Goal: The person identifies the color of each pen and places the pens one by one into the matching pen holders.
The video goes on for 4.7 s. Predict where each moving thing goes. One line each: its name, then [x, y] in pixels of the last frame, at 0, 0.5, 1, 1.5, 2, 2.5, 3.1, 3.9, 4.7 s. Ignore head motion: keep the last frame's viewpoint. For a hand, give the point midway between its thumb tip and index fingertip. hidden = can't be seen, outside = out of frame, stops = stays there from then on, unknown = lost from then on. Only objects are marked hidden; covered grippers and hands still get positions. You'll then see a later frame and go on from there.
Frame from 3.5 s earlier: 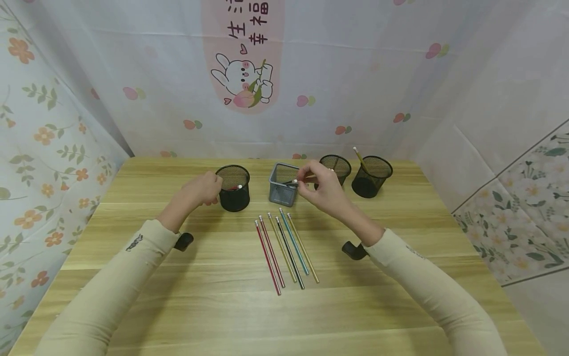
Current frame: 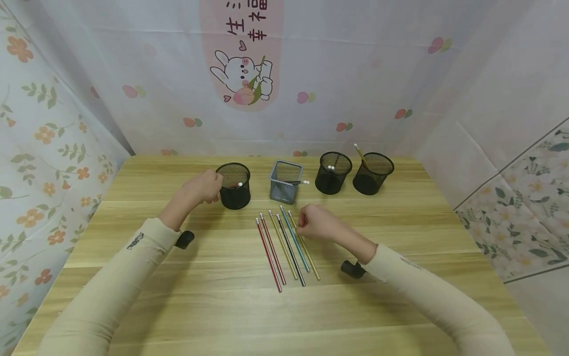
yellow pencil: [304, 245] [306, 244] [307, 245] [308, 245] [313, 245] [320, 243] [327, 235] [332, 226] [337, 191]
right hand: [303, 230] [305, 235] [304, 238] [305, 237] [307, 238] [315, 235] [325, 229] [332, 220] [339, 190]

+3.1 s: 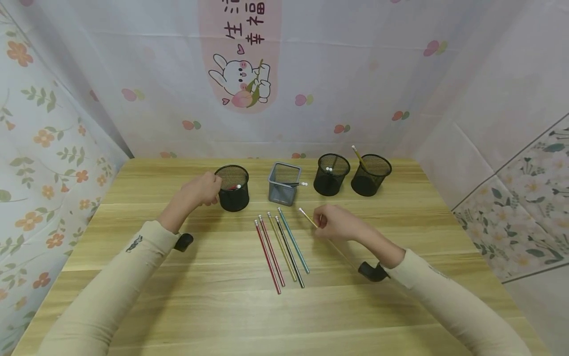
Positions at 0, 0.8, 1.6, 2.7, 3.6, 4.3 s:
yellow pencil: [325, 236] [330, 227] [334, 192] [377, 149] [375, 163] [366, 168]
right hand: [323, 231] [330, 221] [337, 191] [384, 146] [381, 158] [372, 166]

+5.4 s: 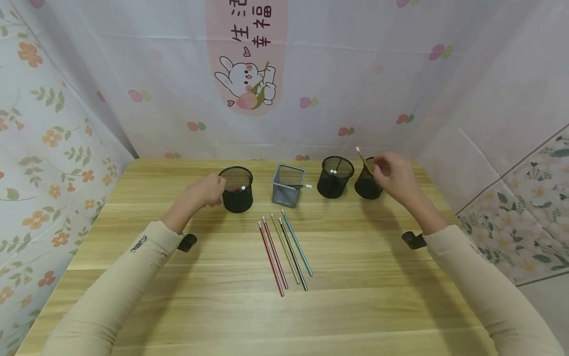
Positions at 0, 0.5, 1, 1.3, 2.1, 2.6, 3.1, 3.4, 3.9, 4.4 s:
right hand: [379, 165] [369, 168] [360, 177] [353, 186] [333, 215] [320, 227] [307, 232] [300, 235] stops

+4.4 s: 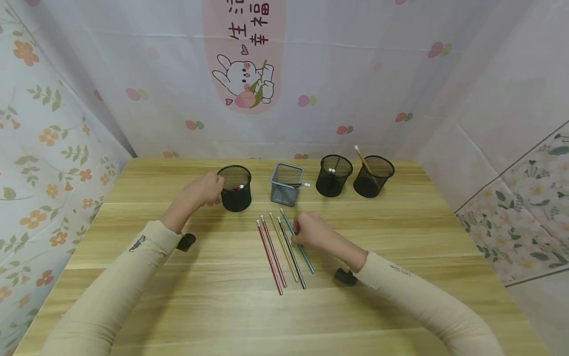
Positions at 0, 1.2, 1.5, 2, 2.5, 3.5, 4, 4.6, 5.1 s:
light blue pencil: [298, 241] [308, 236] [307, 231] [309, 216] [317, 207] [342, 178] [360, 159] [365, 152] [350, 160]
right hand: [299, 238] [310, 233] [309, 230] [312, 217] [321, 210] [345, 181] [362, 162] [368, 154] [356, 161]

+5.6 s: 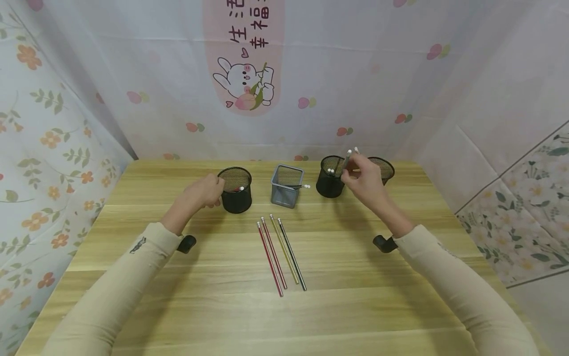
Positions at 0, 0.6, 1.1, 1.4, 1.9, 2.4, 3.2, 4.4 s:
light blue pencil: [340, 169] [334, 175] stops
right hand: [349, 170] [345, 174] [346, 173] [346, 174] [343, 180] [334, 190] [314, 211] [292, 233]

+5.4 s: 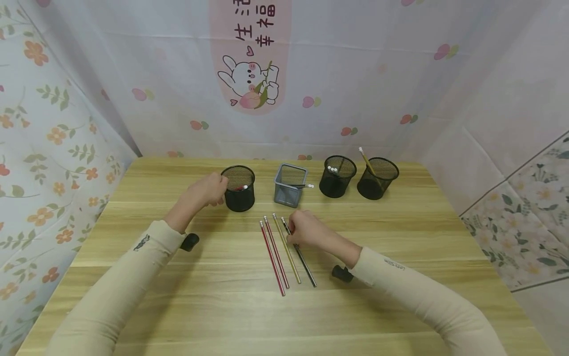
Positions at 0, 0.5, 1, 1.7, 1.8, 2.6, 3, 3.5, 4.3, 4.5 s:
black striped pencil with white eraser: [299, 252] [302, 253] [308, 251] [312, 239] [311, 235] [300, 196] [306, 174] [305, 174] [300, 178] [298, 182]
right hand: [295, 238] [296, 239] [300, 238] [304, 226] [304, 223] [305, 193] [312, 171] [313, 168] [309, 175] [310, 175]

